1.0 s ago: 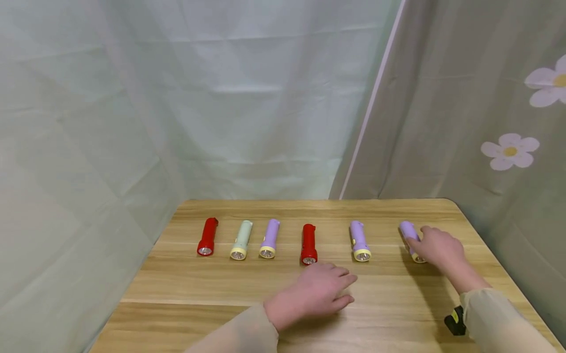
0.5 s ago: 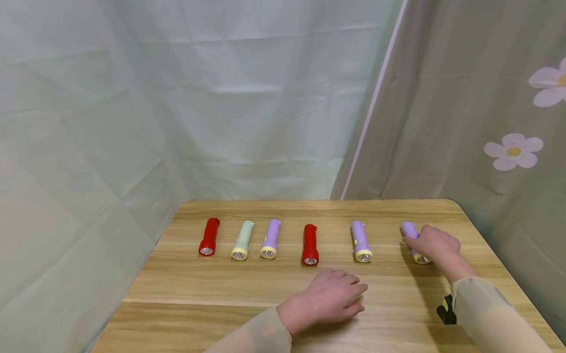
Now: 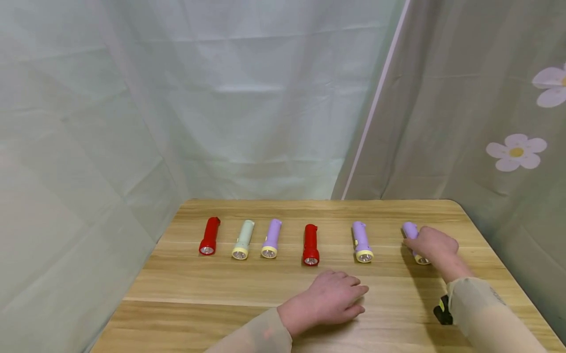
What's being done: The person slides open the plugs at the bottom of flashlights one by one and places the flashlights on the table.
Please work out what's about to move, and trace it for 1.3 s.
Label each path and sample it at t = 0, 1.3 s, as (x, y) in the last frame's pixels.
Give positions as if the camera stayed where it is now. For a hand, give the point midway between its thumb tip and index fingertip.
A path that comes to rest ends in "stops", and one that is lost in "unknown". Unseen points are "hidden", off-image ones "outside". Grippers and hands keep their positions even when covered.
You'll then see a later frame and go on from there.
purple flashlight with yellow rim: (414, 239) (385, 238)
left hand: (358, 301) (312, 268)
right hand: (405, 244) (373, 240)

